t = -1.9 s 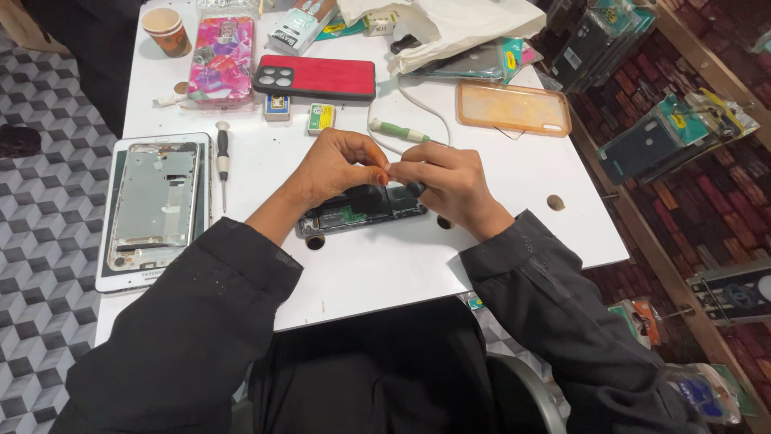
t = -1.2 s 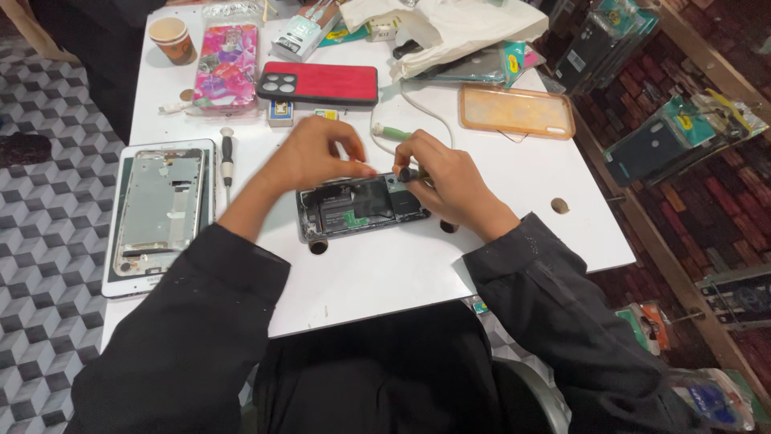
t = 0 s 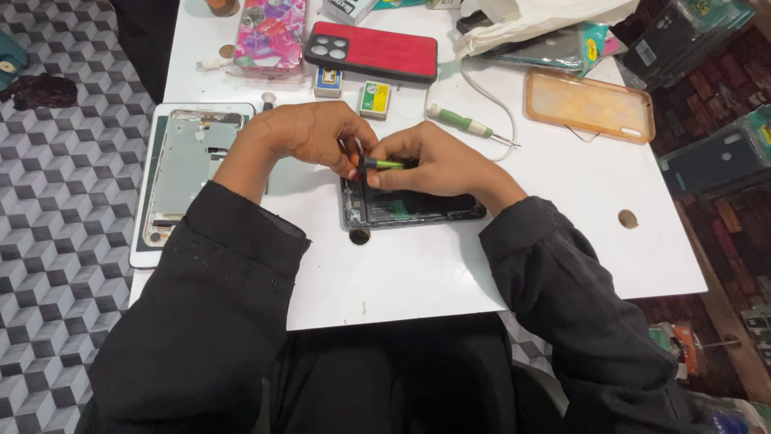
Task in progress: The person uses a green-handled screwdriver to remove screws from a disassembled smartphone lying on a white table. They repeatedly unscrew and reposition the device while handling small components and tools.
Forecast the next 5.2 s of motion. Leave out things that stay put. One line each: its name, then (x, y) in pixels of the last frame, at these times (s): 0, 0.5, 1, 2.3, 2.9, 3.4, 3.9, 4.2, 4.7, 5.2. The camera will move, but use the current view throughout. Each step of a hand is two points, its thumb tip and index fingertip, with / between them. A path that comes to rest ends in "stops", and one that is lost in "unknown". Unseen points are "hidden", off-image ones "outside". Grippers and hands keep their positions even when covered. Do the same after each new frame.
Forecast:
black and green precision screwdriver: (387, 164) (384, 170) (376, 194) (376, 194) (393, 138) (381, 159) (379, 163) (363, 179) (364, 178) (361, 168)
right hand: (373, 187)/(367, 180) (370, 191)/(362, 182) (361, 209)/(356, 201) (368, 210)/(356, 206) (396, 139)/(427, 69) (389, 148)/(419, 122) (384, 160)/(411, 133) (365, 191)/(377, 166) (368, 193)/(381, 155) (356, 191)/(376, 139)

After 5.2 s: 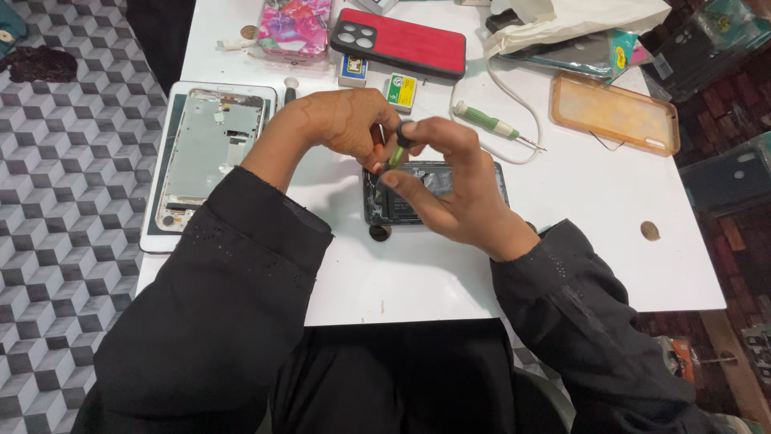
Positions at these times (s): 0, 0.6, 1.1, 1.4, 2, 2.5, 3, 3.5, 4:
black and green precision screwdriver: (395, 157) (402, 159) (405, 154) (402, 154) (406, 151) (406, 165) (403, 169) stops
right hand: (386, 180)/(416, 128) (404, 172)/(423, 139) (407, 171)/(425, 130) (400, 164)/(425, 120) (403, 167)/(435, 124) (406, 179)/(438, 146) (411, 176)/(439, 154) stops

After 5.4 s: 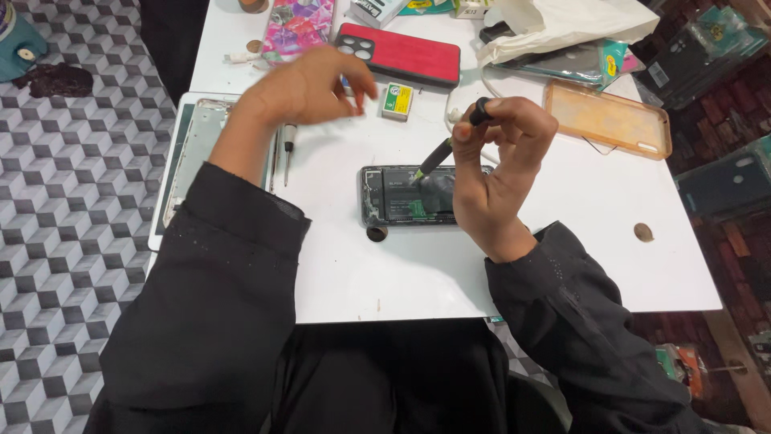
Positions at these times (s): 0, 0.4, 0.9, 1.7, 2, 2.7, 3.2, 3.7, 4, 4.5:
black and green precision screwdriver: (446, 147) (434, 152) (426, 151) (427, 138) (413, 141) (412, 146) (483, 108) (456, 140) (453, 143) (459, 124)
left hand: (357, 110)/(372, 99) (347, 120)/(347, 108) (344, 118)/(342, 115) (365, 78)/(357, 74) (373, 89)/(362, 86) (374, 94)/(359, 94) (410, 131)/(400, 120) (415, 131)/(419, 118) (414, 139)/(419, 125) (423, 143)/(430, 126)
right hand: (459, 126)/(492, 117) (439, 135)/(467, 124) (420, 139)/(444, 118) (414, 153)/(454, 111) (403, 161)/(427, 115) (399, 165)/(425, 116) (460, 113)/(483, 79) (419, 135)/(425, 122) (424, 131)/(422, 121) (452, 122)/(452, 111)

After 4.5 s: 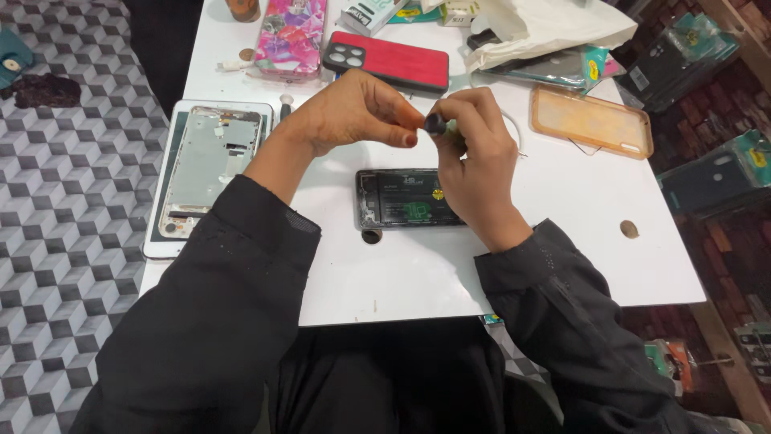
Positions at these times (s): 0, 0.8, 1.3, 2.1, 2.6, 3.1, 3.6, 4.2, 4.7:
black and green precision screwdriver: (446, 128) (411, 184) (413, 179) (398, 186) (372, 195) (374, 184) (373, 203) (371, 193) (376, 196)
opened black smartphone: (424, 198) (418, 207) (419, 209) stops
left hand: (411, 147)/(418, 130) (382, 188)/(396, 179) (381, 189)/(391, 180) (383, 166)/(404, 153) (376, 168)/(404, 152) (375, 169)/(402, 149) (373, 168)/(402, 153) (366, 167)/(403, 153) (366, 167)/(404, 153)
right hand: (439, 126)/(438, 116) (404, 199)/(393, 187) (407, 194)/(396, 185) (402, 198)/(396, 185) (378, 204)/(370, 191) (377, 195)/(372, 184) (383, 202)/(370, 199) (374, 204)/(367, 188) (378, 205)/(366, 191)

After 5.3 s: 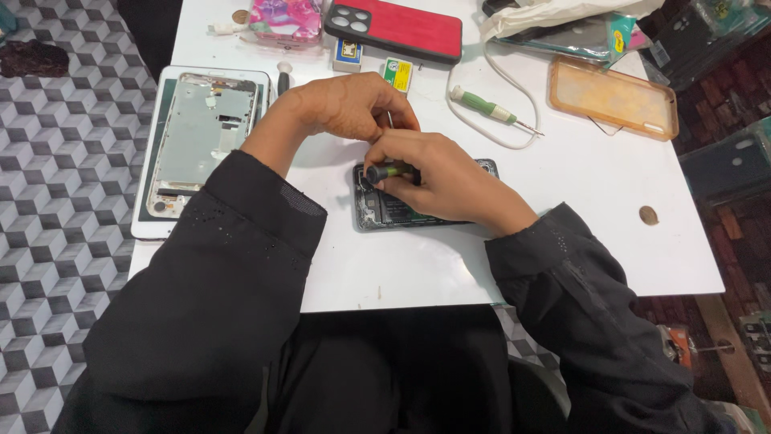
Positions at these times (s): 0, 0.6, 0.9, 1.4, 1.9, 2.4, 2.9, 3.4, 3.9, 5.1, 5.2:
black and green precision screwdriver: (390, 172) (387, 170) (391, 169) (498, 106) (469, 83) (469, 87) (500, 65) (419, 104) (403, 128) (392, 143) (395, 138)
left hand: (377, 145)/(412, 130) (382, 148)/(413, 130) (381, 149)/(410, 132) (395, 192)/(429, 149) (392, 187)/(420, 157) (431, 188)/(407, 158) (385, 182)/(364, 150) (356, 191)/(336, 166) (359, 194)/(339, 171) (356, 188)/(349, 173) (360, 189)/(350, 171)
right hand: (381, 187)/(370, 169) (376, 185)/(368, 170) (383, 182)/(373, 165) (514, 88)/(485, 83) (460, 81)/(477, 76) (466, 74)/(490, 75) (484, 61)/(507, 56) (393, 153)/(444, 44) (391, 171)/(413, 77) (389, 173)/(413, 112) (394, 160)/(415, 101)

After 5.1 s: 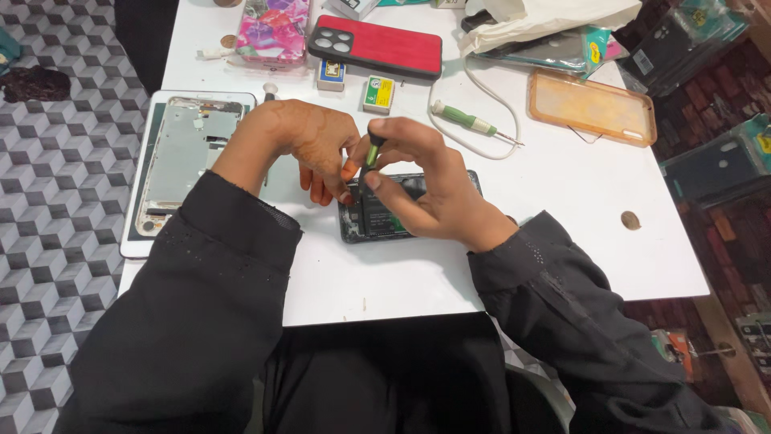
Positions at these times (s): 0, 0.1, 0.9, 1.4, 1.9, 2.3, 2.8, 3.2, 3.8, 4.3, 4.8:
black and green precision screwdriver: (370, 160) (372, 155) (371, 155) (374, 163) (367, 157) (367, 156) (376, 157) (376, 159) (413, 120) (381, 149) (382, 149)
left hand: (342, 204)/(335, 189) (346, 204)/(336, 187) (350, 206)/(334, 194) (346, 205)/(338, 194) (347, 205)/(336, 194) (349, 206)/(336, 196) (350, 207)/(337, 195) (350, 206)/(335, 194) (327, 110)/(317, 93) (332, 117)/(319, 106) (320, 90)/(313, 86)
right hand: (370, 189)/(386, 131) (373, 177)/(388, 120) (371, 176)/(391, 117) (368, 190)/(390, 124) (374, 184)/(382, 128) (375, 178)/(381, 117) (387, 159)/(399, 106) (382, 160)/(399, 114) (421, 117)/(452, 79) (392, 144)/(408, 111) (393, 142)/(409, 110)

